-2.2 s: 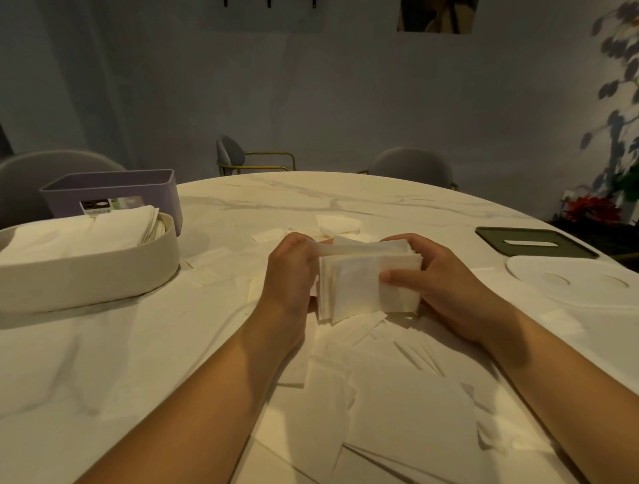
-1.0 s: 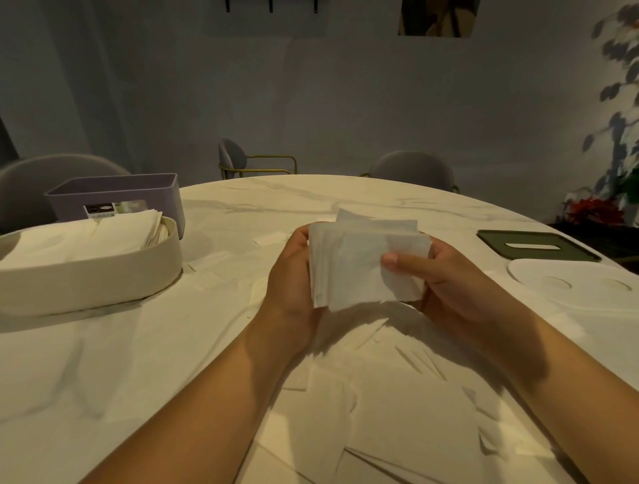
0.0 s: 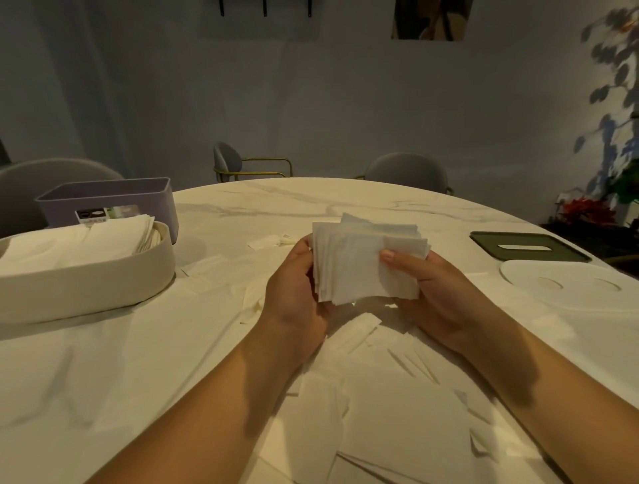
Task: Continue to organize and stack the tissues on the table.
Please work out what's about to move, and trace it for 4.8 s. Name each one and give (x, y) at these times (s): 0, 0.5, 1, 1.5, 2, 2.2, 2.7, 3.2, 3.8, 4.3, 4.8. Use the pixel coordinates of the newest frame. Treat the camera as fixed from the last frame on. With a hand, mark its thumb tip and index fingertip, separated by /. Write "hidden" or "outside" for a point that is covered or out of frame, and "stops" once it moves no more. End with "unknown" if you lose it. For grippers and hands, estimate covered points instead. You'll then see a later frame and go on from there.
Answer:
stack of white tissues: (367, 260) (354, 270) (361, 279) (362, 279) (361, 280) (364, 280) (362, 277) (354, 278) (359, 283) (345, 277) (345, 277)
left hand: (312, 240)/(334, 226) (342, 262)/(318, 214) (363, 250)/(338, 214) (326, 232)/(333, 234) (313, 235)/(324, 241) (325, 231)/(330, 238) (362, 273)/(345, 222) (345, 264)/(330, 216) (354, 278)/(344, 228) (317, 262)/(314, 222) (329, 269)/(322, 222)
right hand: (382, 251)/(372, 232) (370, 255)/(386, 225) (372, 251)/(372, 239) (366, 272)/(370, 231) (378, 252)/(387, 233) (386, 244)/(389, 239) (388, 249)/(384, 254) (375, 271)/(379, 241) (368, 262)/(379, 221) (380, 248)/(374, 240) (378, 251)/(370, 253)

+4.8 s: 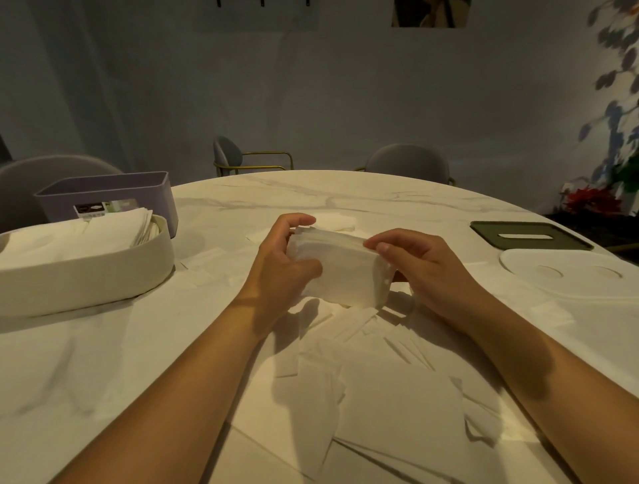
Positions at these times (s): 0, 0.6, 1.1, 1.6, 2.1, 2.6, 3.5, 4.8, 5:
stack of white tissues: (341, 266) (345, 266) (355, 270) (353, 271) (356, 266) (360, 271) (360, 275) (354, 267) (358, 268)
left hand: (325, 259)/(318, 211) (330, 255)/(307, 199) (341, 269)/(341, 233) (337, 260)/(334, 238) (314, 251)/(305, 226) (314, 241)/(320, 238) (285, 224)/(288, 221) (342, 262)/(332, 215) (354, 272)/(347, 225)
right hand: (375, 240)/(366, 242) (359, 277)/(364, 234) (374, 251)/(380, 237) (383, 249)/(388, 250) (370, 273)/(363, 250) (367, 273)/(367, 253) (361, 280)/(353, 244) (368, 257)/(374, 219) (361, 263)/(372, 216)

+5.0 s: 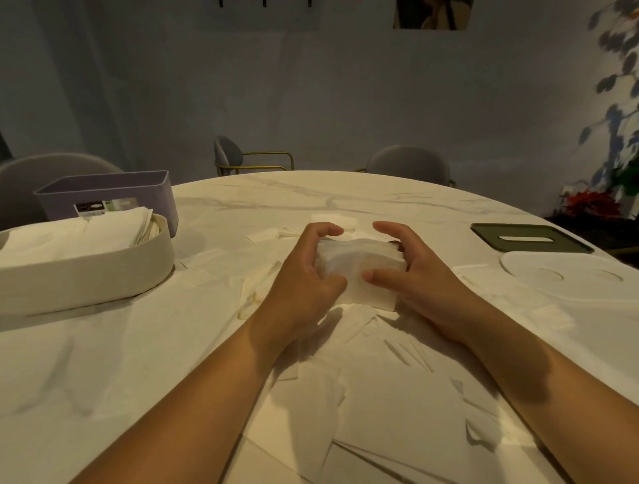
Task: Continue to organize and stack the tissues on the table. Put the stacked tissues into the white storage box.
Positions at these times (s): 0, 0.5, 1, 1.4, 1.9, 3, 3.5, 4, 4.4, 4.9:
stack of white tissues: (358, 269) (371, 271) (351, 258) (231, 219) (95, 184) (61, 238) (71, 242) (44, 235) stops
left hand: (354, 273)/(348, 226) (363, 283)/(354, 245) (342, 237)/(341, 229) (204, 195)/(210, 181) (39, 179)/(39, 166) (17, 247)/(41, 215) (20, 265)/(56, 237) (201, 196)/(209, 188) (306, 252)/(301, 249) (299, 256)/(294, 242)
right hand: (361, 264)/(372, 217) (387, 228)/(398, 206) (364, 220)/(359, 235) (223, 228)/(224, 234) (70, 200)/(83, 202) (21, 237)/(43, 213) (37, 260)/(53, 235) (247, 185)/(242, 196) (394, 246)/(384, 248) (365, 288)/(363, 266)

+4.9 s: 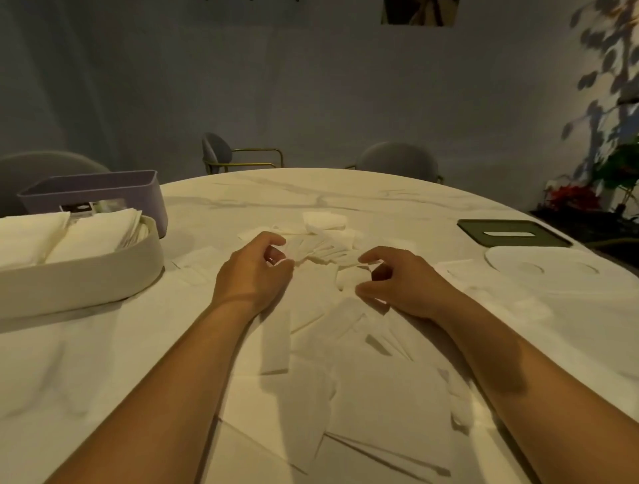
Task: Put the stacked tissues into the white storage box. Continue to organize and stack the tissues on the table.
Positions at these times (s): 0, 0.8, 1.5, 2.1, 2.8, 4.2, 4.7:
stack of white tissues: (355, 278) (429, 226) (336, 267) (294, 261) (300, 266) (350, 275) (323, 261)
left hand: (290, 256)/(285, 242) (299, 214)/(305, 205) (300, 226)/(337, 231) (258, 214)/(285, 212) (275, 217)/(298, 220) (315, 218)/(361, 232) (301, 236)/(327, 226)
right hand: (355, 286)/(352, 264) (417, 218)/(433, 188) (331, 292)/(322, 255) (414, 275)/(404, 258) (416, 278)/(415, 279) (347, 258)/(344, 246) (358, 249)/(343, 212)

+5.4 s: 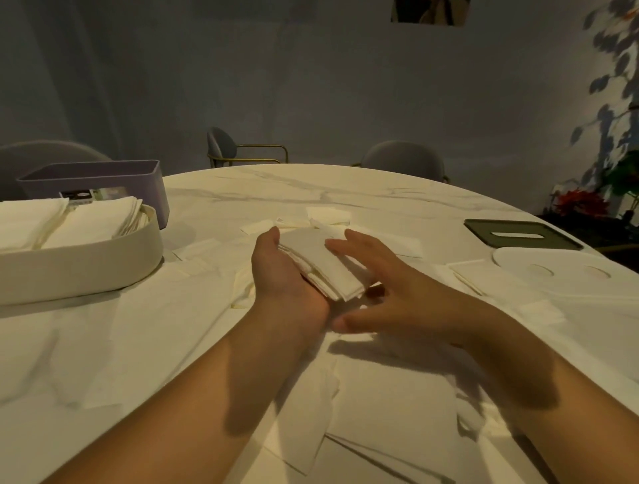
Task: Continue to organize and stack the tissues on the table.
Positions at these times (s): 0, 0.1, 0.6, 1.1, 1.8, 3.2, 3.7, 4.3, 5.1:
stack of white tissues: (321, 262) (322, 261) (346, 253) (348, 257) (330, 264) (359, 267) (336, 259) (349, 263) (363, 263)
left hand: (289, 220)/(334, 229) (283, 217)/(331, 227) (302, 218)/(341, 225) (343, 191)/(343, 192) (313, 219)/(340, 222) (338, 249)/(335, 213) (300, 234)/(305, 203) (330, 246)/(335, 219) (346, 245)/(344, 215)
right hand: (320, 312)/(321, 228) (332, 303)/(321, 238) (385, 215)/(375, 218) (406, 226)/(412, 218) (336, 263)/(322, 255) (384, 236)/(381, 237) (356, 258)/(354, 241) (370, 240)/(380, 207) (394, 228)/(393, 210)

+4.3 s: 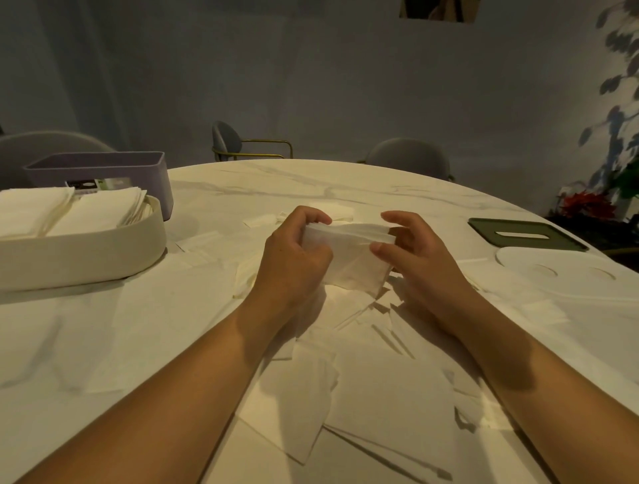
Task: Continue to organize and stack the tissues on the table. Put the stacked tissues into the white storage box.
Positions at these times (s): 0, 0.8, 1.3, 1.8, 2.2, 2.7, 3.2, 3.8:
stack of white tissues: (351, 257) (365, 258) (372, 262) (372, 259) (366, 253) (353, 248) (153, 192) (92, 187)
left hand: (333, 240)/(338, 213) (349, 240)/(348, 209) (353, 251)/(358, 217) (352, 254)/(361, 219) (349, 243)/(342, 203) (357, 232)/(353, 224) (137, 169)/(147, 165) (69, 196)/(67, 176)
right hand: (373, 235)/(384, 202) (397, 224)/(397, 205) (401, 237)/(390, 239) (379, 276)/(391, 208) (385, 251)/(388, 228) (376, 197)/(383, 188) (155, 194)/(167, 203) (105, 189)/(114, 195)

